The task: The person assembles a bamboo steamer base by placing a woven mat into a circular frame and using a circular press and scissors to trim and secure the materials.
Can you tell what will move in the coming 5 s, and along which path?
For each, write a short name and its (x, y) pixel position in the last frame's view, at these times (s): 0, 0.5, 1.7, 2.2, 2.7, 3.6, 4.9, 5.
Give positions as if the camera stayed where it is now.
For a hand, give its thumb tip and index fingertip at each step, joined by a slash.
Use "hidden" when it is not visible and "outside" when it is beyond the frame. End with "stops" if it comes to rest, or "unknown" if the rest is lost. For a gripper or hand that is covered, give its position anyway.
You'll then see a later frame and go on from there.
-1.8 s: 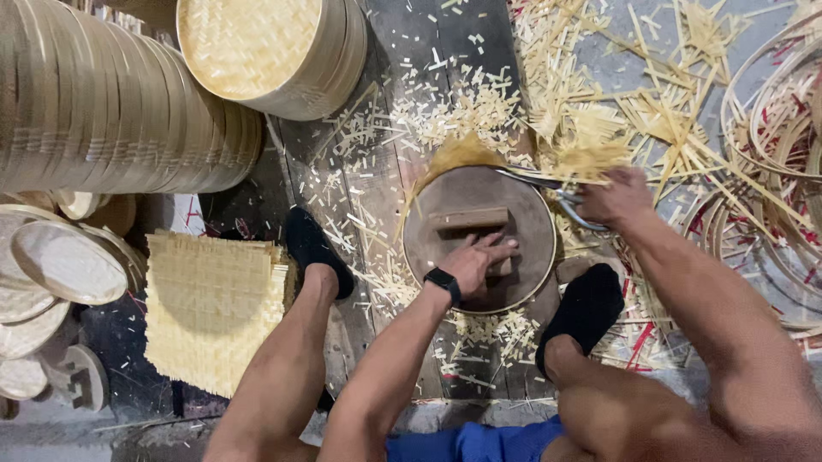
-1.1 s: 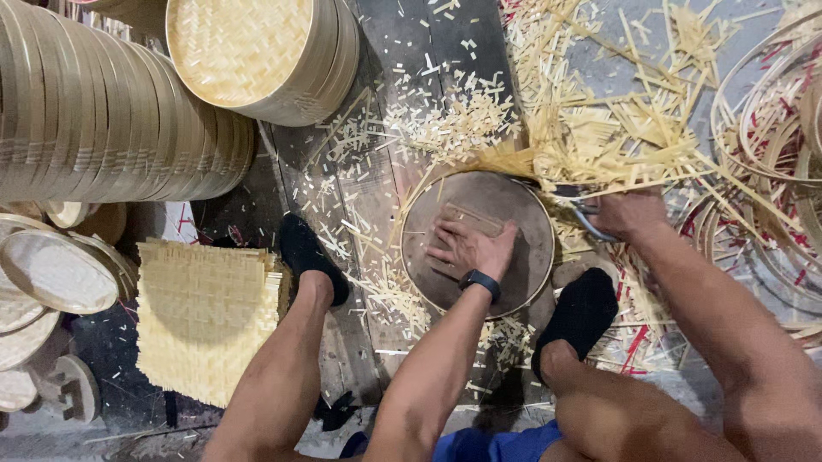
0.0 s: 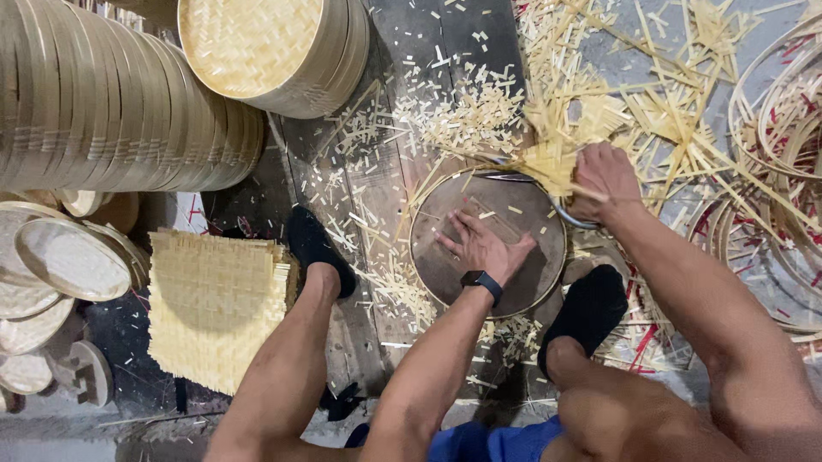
large metal scissors: (545, 187) (547, 183) (650, 180) stops
round wooden press with two handles: (488, 243) (491, 243) (485, 247) (484, 260) (484, 260) (481, 255) (472, 237) (446, 234)
round woven bamboo tray: (488, 243) (491, 243) (487, 246) (484, 257) (487, 262) (482, 253) (484, 227) (468, 214)
bunch of woven bamboo trimmings: (565, 157) (582, 156) outside hidden hidden hidden hidden hidden
left hand: (532, 238)/(458, 211) (535, 264)/(473, 206) (509, 185)/(503, 172) (521, 189)/(509, 183) (499, 183)/(489, 180) (411, 252)/(411, 259) (441, 267)/(439, 270) (423, 254)/(418, 254)
right hand: (577, 191)/(593, 168) (570, 200)/(595, 177) (700, 28)/(668, 26) (548, 232)/(552, 236) (550, 236)/(559, 236) (553, 242)/(557, 246) (518, 235)/(530, 216) (486, 235)/(499, 217)

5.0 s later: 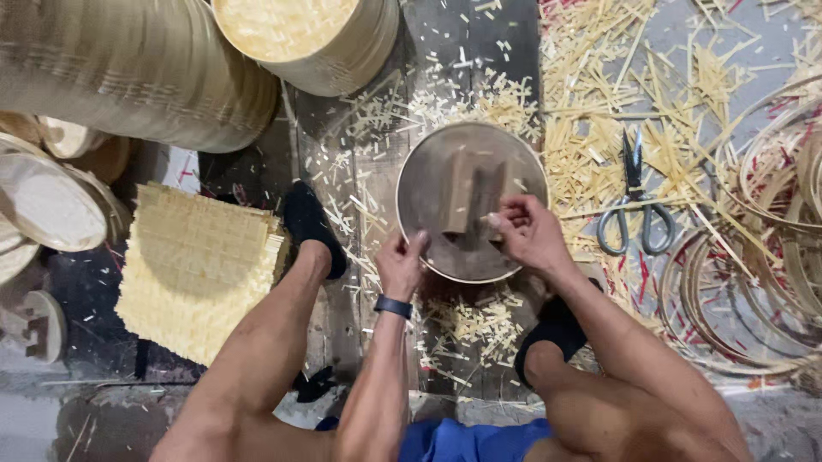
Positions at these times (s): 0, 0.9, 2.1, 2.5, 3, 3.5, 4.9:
round wooden press with two handles: (471, 201) (573, 266) (488, 193) stops
round woven bamboo tray: (471, 201) (440, 167) (504, 170) (435, 39) outside outside (281, 34)
square woven bamboo mat: (199, 272) (199, 272) (199, 272) (199, 272) (199, 272) (199, 272) (381, 200)
left hand: (423, 234)/(416, 236) (351, 158)/(364, 155) (518, 264)/(533, 235) (401, 137)/(399, 137) (307, 45)/(324, 29) (313, 57)/(328, 34) (376, 252)/(378, 244)
right hand: (492, 220)/(504, 206) (610, 252)/(575, 240) (551, 270)/(555, 276) (550, 270)/(557, 276) (549, 266)/(555, 272) (550, 265)/(556, 269) (562, 253)/(558, 260)

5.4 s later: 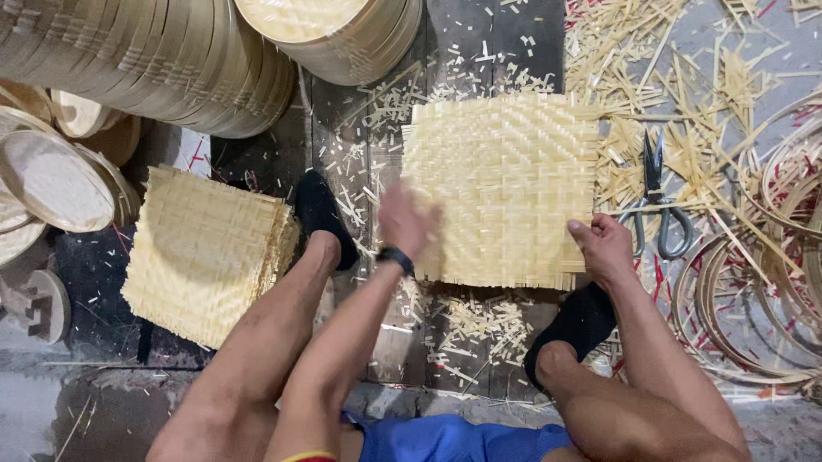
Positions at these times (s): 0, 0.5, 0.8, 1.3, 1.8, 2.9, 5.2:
square woven bamboo mat: (501, 190) (503, 197) (531, 197) (503, 199) (487, 201) (504, 193) (504, 193)
left hand: (431, 203)/(410, 190) (420, 207)/(410, 204) (466, 239)/(459, 224) (425, 208)/(410, 205) (419, 211)/(404, 210) (695, 182)/(729, 112) (507, 194)/(512, 189)
right hand: (571, 225)/(576, 228) (513, 234)/(526, 194) (496, 237)/(499, 196) (493, 239)/(497, 197) (525, 231)/(534, 193) outside outside

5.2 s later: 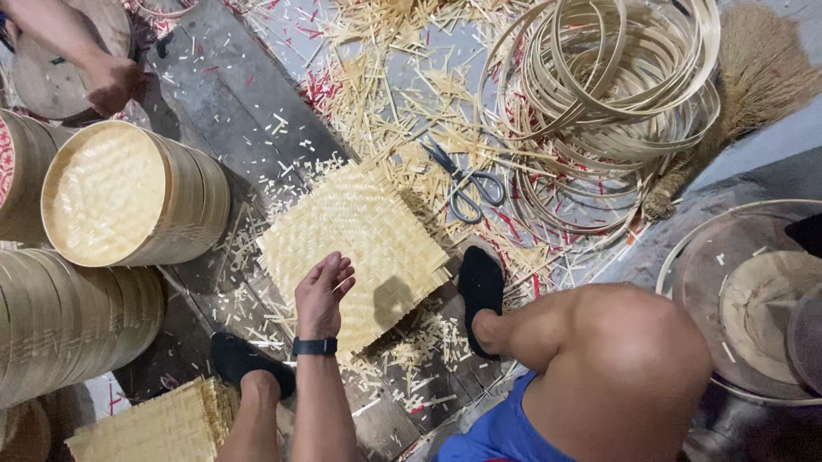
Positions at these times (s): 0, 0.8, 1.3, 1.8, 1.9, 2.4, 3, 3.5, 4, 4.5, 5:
thin bamboo hoop: hidden (649, 32) (449, 129) (315, 222) (296, 212) (312, 231) (339, 273) (338, 275) (318, 252) (311, 223) (303, 216)
left hand: (332, 261)/(338, 256) (292, 283)/(299, 279) (266, 198)/(261, 173) (314, 320)/(318, 310) (352, 324)/(348, 312) (204, 276)/(231, 277) (225, 273)/(236, 293) (217, 262)/(230, 279) (186, 268)/(226, 274) (207, 285)/(229, 305) (224, 308)/(250, 322)
right hand: (747, 283)/(773, 267) (636, 76)/(635, 76) (534, 57)/(518, 66) (361, 96)/(365, 123) (343, 104)/(343, 125) (362, 143)/(381, 171) (350, 174)/(382, 186) (359, 166)/(379, 197) (357, 153)/(375, 183) (383, 139)/(389, 171) (396, 162)/(398, 193)

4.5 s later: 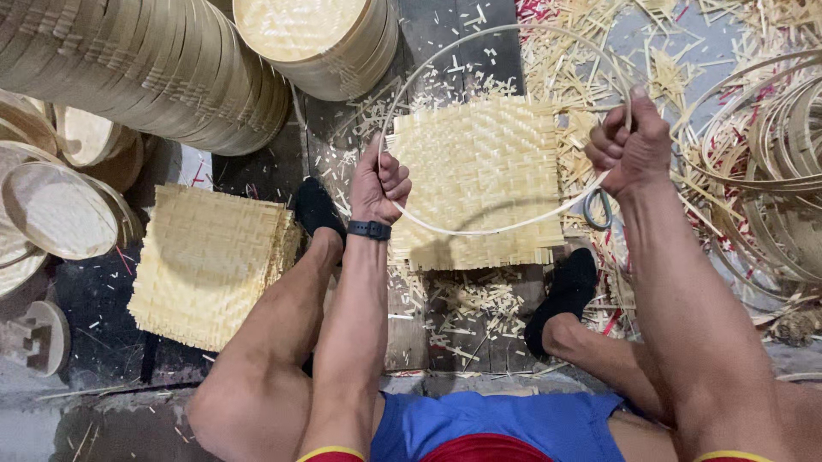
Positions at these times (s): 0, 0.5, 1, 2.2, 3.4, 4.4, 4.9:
thin bamboo hoop: (505, 130) (494, 119) (469, 151) (472, 178) (476, 194) (478, 184) (477, 178)
left hand: (372, 134)/(381, 164) (370, 164)/(388, 190) (381, 180)/(380, 162) (403, 197)/(397, 195) (464, 131)/(463, 111) (464, 118)/(464, 123) (464, 115)/(463, 120)
right hand: (644, 81)/(619, 119) (621, 114)/(600, 148) (551, 145)/(554, 145) (540, 169)/(545, 167) (541, 185)/(548, 186) (453, 262)/(450, 218) (452, 247)/(444, 216)

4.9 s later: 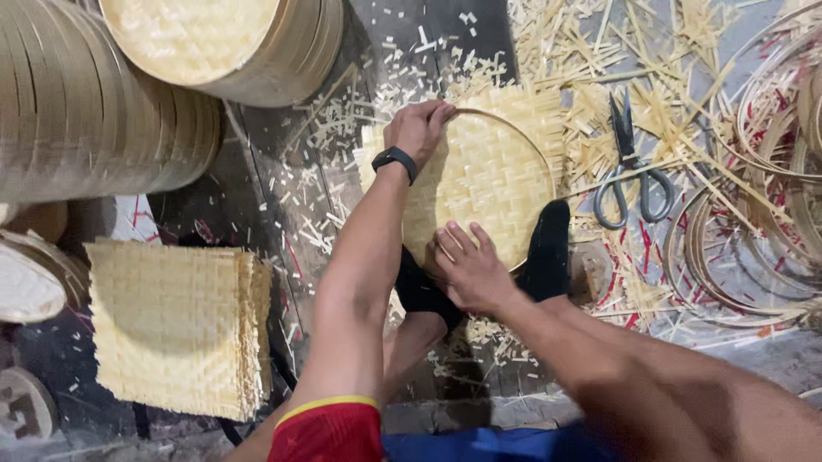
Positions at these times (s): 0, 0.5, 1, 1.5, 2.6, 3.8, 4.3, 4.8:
square woven bamboo mat: (469, 180) (462, 193) (461, 193) (463, 194) (472, 202) (464, 218) (464, 209) (466, 189)
thin bamboo hoop: (473, 193) (464, 201) (463, 199) (466, 200) (472, 205) (464, 213) (462, 209) (466, 197)
left hand: (448, 106)/(448, 109) (454, 110)/(445, 120) (450, 109)/(443, 117) (442, 110)/(430, 95) (387, 143)/(395, 163) (371, 213)/(378, 208) (306, 200)/(339, 181) (458, 236)/(502, 160)
right hand: (450, 281)/(436, 246) (520, 123)/(526, 144) (498, 103)/(510, 138) (441, 82)/(444, 96) (456, 294)/(441, 258) (559, 240)/(575, 218) (621, 147)/(579, 145) (587, 184)/(595, 177)

